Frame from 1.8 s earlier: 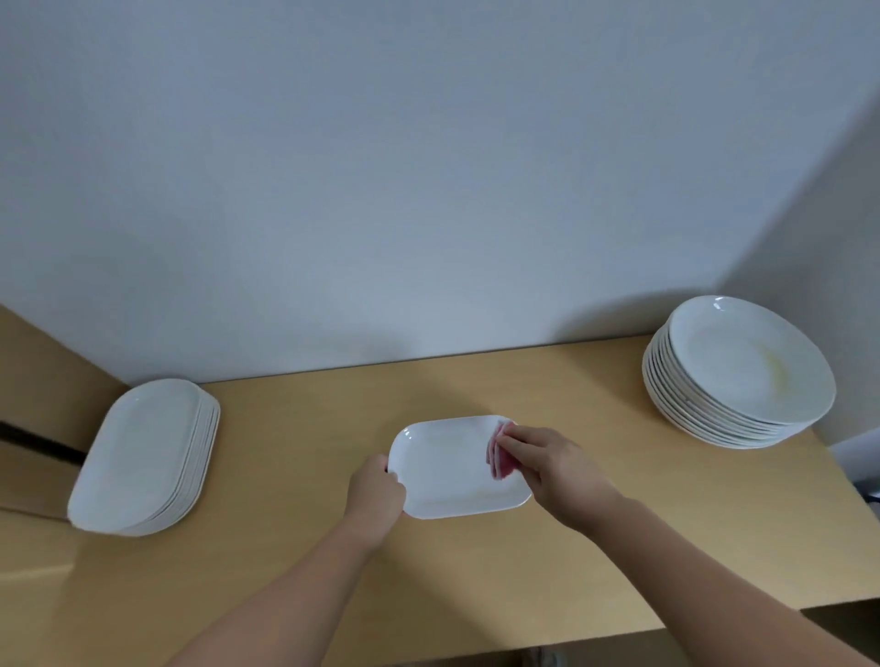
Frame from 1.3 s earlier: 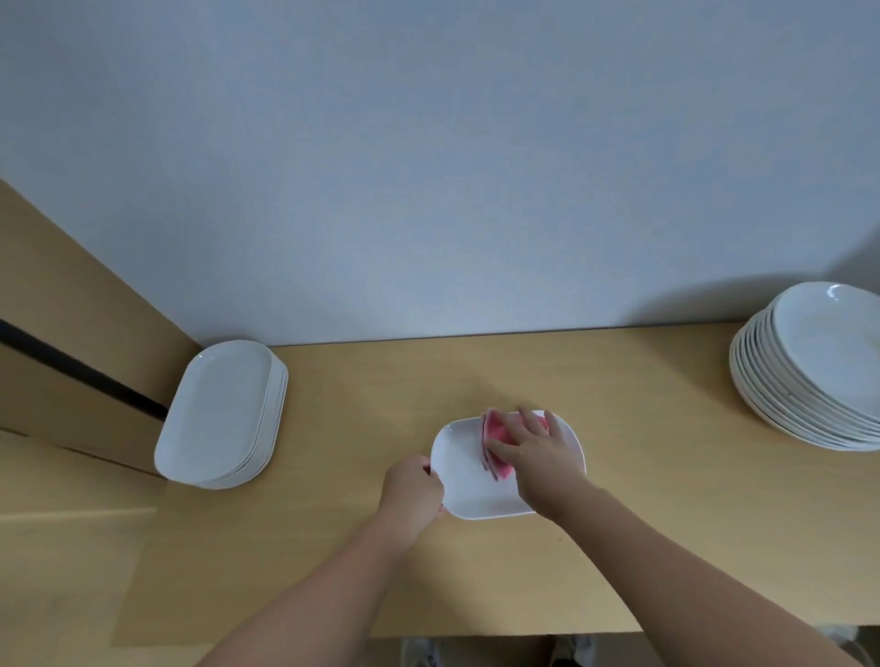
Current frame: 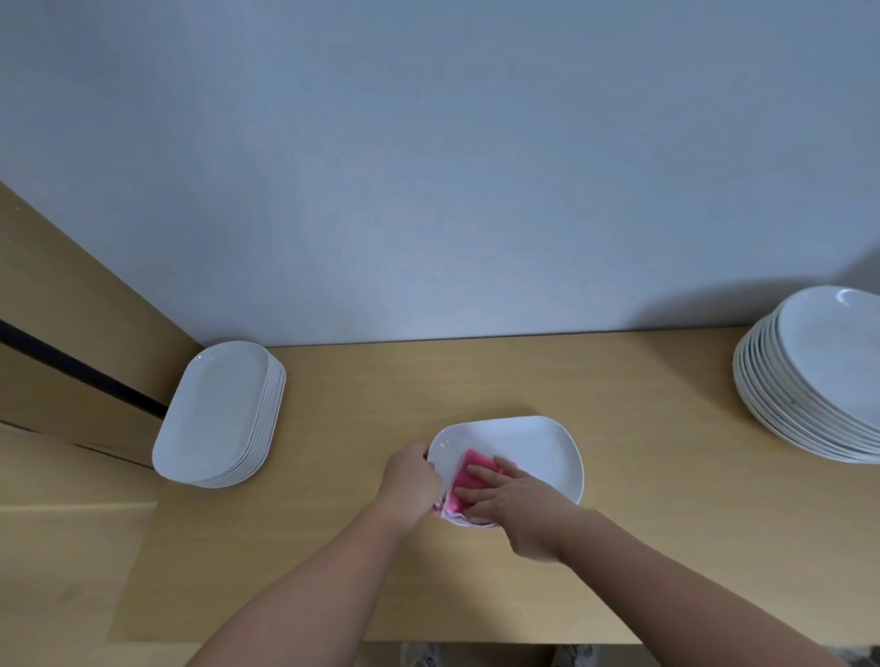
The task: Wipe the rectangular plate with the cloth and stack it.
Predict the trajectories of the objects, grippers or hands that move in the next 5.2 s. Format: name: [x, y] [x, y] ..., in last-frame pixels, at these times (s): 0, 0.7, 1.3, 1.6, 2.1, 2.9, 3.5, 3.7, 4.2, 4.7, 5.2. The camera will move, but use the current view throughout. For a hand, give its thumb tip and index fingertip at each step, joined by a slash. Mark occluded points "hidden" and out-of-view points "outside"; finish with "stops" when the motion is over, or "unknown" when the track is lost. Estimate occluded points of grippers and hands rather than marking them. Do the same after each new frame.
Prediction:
white rectangular plate: [506, 469] [512, 478] [510, 475] [510, 468] [508, 467] [508, 427] [500, 452] [503, 449] [498, 454] [502, 452] [505, 448]
pink cloth: [472, 483] [555, 487] [553, 434] [558, 418] [573, 434] [571, 390] [487, 406] [478, 409] [503, 396] [540, 410] [535, 465]
left hand: [422, 470]/[436, 467] [428, 475]/[451, 452] [430, 472]/[448, 444] [434, 457]/[435, 454] [451, 513]/[460, 511] [453, 453]/[452, 452] [446, 455]/[457, 432] [444, 462]/[455, 439] [442, 468]/[443, 451] [446, 469]/[446, 453] [456, 466]/[447, 449]
right hand: [507, 510]/[451, 501] [570, 517]/[533, 513] [565, 456]/[541, 449] [568, 440]/[547, 435] [589, 461]/[564, 455] [589, 426]/[572, 425] [497, 431]/[484, 426] [483, 446]/[451, 408] [512, 418]/[480, 383] [547, 418]/[539, 383] [528, 497]/[514, 442]

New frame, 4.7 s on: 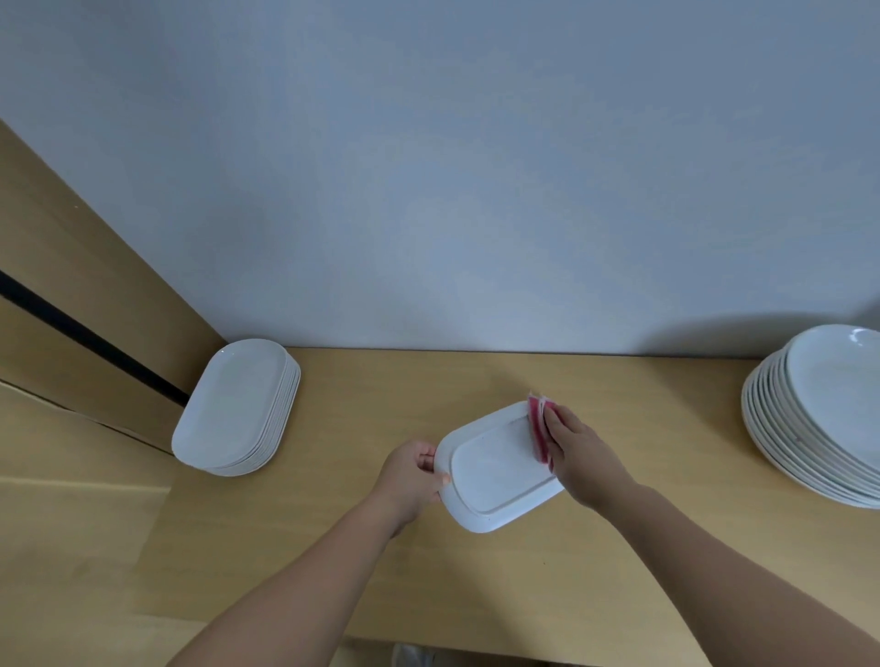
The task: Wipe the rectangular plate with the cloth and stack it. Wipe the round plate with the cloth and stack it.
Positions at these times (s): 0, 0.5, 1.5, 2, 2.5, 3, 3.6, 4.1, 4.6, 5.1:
white rectangular plate: [500, 466] [504, 460] [494, 459] [492, 441] [377, 372] [248, 372] [242, 392] [232, 399] [244, 395] [244, 395]
pink cloth: [542, 429] [531, 482] [513, 421] [554, 417] [483, 373] [368, 395] [359, 418] [384, 427] [609, 470] outside
left hand: [444, 478]/[445, 463] [454, 476]/[446, 459] [458, 485]/[453, 471] [445, 466]/[446, 453] [332, 417]/[327, 407] [183, 433]/[185, 430] [195, 467]/[215, 448] [224, 451]/[211, 477] [446, 433]/[444, 444] [766, 482]/[733, 515]
right hand: [548, 437]/[542, 402] [522, 514]/[512, 457] [504, 428]/[494, 403] [554, 418]/[550, 416] [481, 353]/[484, 393] [367, 386]/[359, 390] [360, 406]/[351, 427] [380, 412]/[377, 423] [618, 457]/[603, 478] outside

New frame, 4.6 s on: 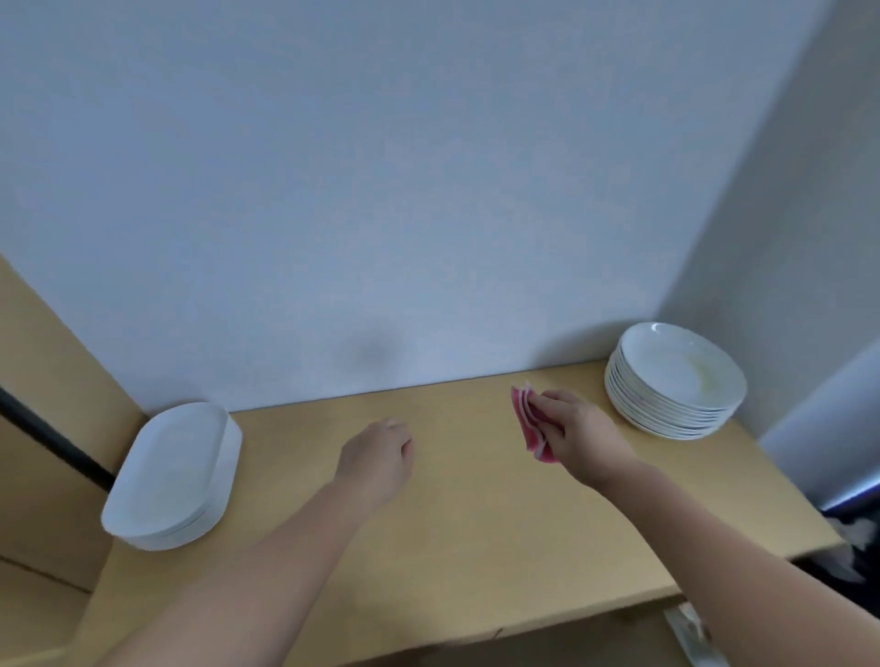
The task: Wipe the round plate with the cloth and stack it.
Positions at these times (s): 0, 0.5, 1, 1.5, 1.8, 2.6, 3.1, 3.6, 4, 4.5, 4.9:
pink cloth: [532, 424] [770, 426] [767, 395] [745, 366] [738, 361] [732, 344] [653, 349] [578, 423] [555, 425] [566, 411] [530, 418]
white round plate: [683, 366] [683, 366] [683, 366] [663, 378] [666, 378] [660, 371] [590, 391] [544, 456] [548, 458] stops
left hand: [406, 437]/[405, 450] [630, 419]/[617, 446] [655, 379]/[649, 396] [647, 374]/[641, 384] [641, 381]/[649, 388] [640, 368]/[644, 364] [551, 395]/[569, 380] [497, 452]/[506, 437] [503, 453]/[508, 440] [509, 456]/[524, 442] [505, 450]/[518, 442]
right hand: [535, 413]/[529, 430] [771, 413]/[758, 428] [775, 387]/[753, 378] [750, 358]/[732, 358] [742, 355]/[720, 347] [735, 338]/[714, 326] [656, 340]/[634, 338] [581, 422]/[563, 408] [564, 437]/[542, 410] [539, 433]/[543, 400] [538, 428]/[526, 403]

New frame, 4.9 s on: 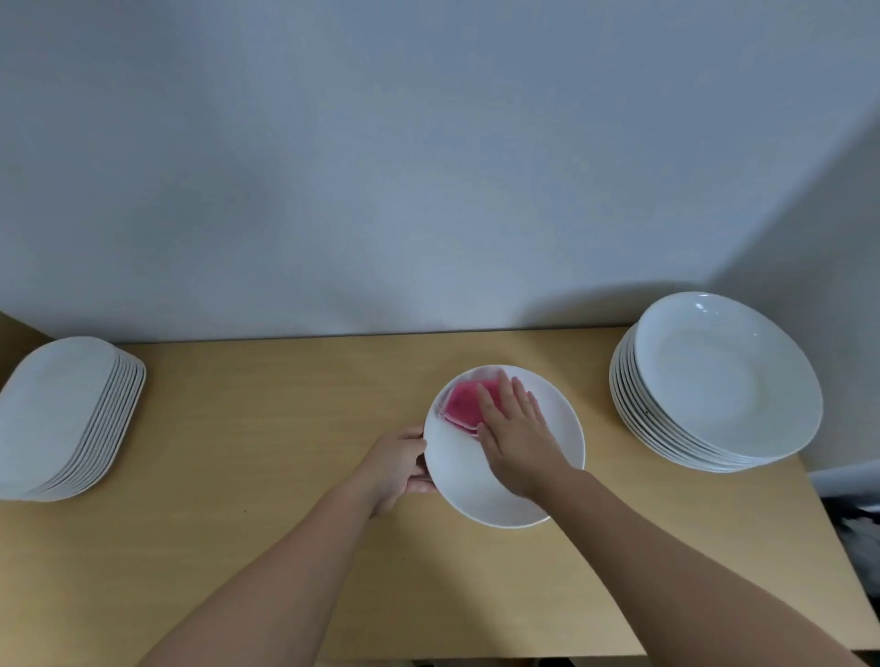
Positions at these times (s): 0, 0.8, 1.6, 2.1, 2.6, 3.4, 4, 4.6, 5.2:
pink cloth: [474, 403] [480, 458] [550, 449] [517, 411] [528, 479] [610, 426] [607, 485] [635, 467] [629, 412]
white round plate: [505, 446] [504, 441] [500, 445] [501, 444] [503, 447] [506, 449] [504, 448] [515, 431] [519, 450]
left hand: [429, 445]/[449, 435] [423, 451]/[445, 442] [424, 445]/[454, 433] [423, 445]/[451, 434] [422, 451]/[445, 444] [426, 452]/[446, 449] [441, 471]/[460, 448] [458, 468]/[485, 452] [460, 437]/[478, 444]
right hand: [481, 421]/[477, 381] [449, 480]/[440, 472] [540, 479]/[526, 458] [498, 438]/[495, 397] [550, 502]/[535, 510] [610, 466]/[596, 469] [630, 515]/[599, 514] [668, 505]/[634, 501] [664, 463]/[619, 434]

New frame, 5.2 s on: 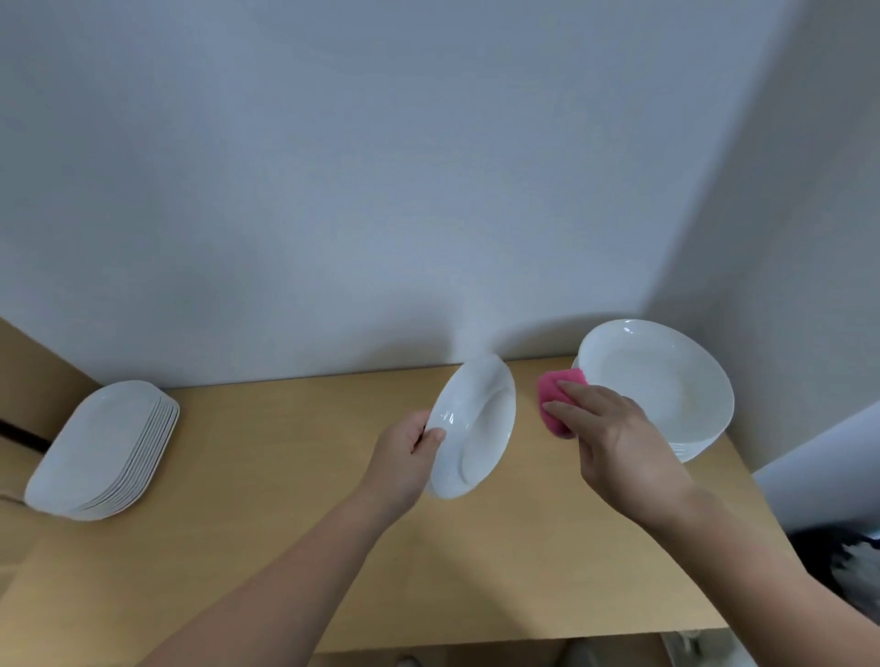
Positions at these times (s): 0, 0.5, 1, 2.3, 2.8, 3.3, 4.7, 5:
pink cloth: [560, 400] [468, 401] [418, 398] [493, 454] [484, 462] [457, 438] [492, 437] [513, 403]
white round plate: [472, 425] [461, 446] [447, 447] [438, 455] [444, 443] [446, 438] [450, 429] [443, 415]
left hand: [435, 432]/[450, 436] [435, 446]/[450, 435] [414, 449]/[422, 427] [404, 465]/[396, 451] [417, 462]/[411, 448] [416, 456]/[417, 446] [424, 436]/[422, 426] [410, 422]/[409, 409]
right hand: [591, 439]/[552, 417] [498, 440]/[460, 413] [421, 427]/[399, 401] [491, 450]/[490, 424] [469, 490]/[471, 449] [451, 462]/[438, 431] [496, 456]/[479, 434] [514, 427]/[503, 395]

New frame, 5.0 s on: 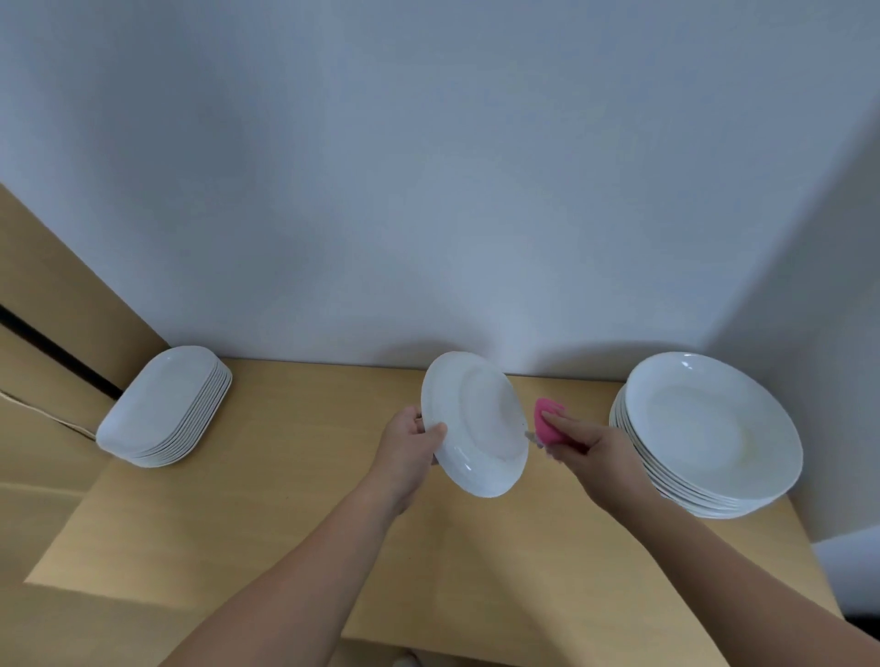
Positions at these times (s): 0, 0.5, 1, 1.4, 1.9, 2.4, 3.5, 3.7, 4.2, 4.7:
pink cloth: [549, 424] [484, 414] [452, 416] [423, 418] [442, 431] [478, 426] [784, 431] [785, 426] [662, 389] [539, 426]
white round plate: [474, 424] [389, 398] [338, 420] [325, 425] stops
white round plate: [714, 426] [714, 426] [714, 426] [714, 426] [714, 426] [714, 426] [706, 421] [703, 422] [603, 400] [479, 468]
left hand: [441, 427]/[442, 413] [363, 428]/[371, 409] [315, 470]/[335, 448] [301, 480]/[327, 458] [308, 491]/[315, 488] [371, 466]/[392, 434] [634, 395]/[632, 392] [633, 390]/[636, 391] [521, 380]/[536, 374] [409, 454]/[417, 444]
right hand: [546, 449]/[539, 414] [488, 438]/[469, 408] [460, 440]/[441, 409] [434, 442]/[414, 413] [449, 456]/[434, 426] [485, 453]/[468, 421] [784, 463]/[772, 423] [782, 456]/[772, 417] [662, 420]/[650, 383] [539, 455]/[528, 417]

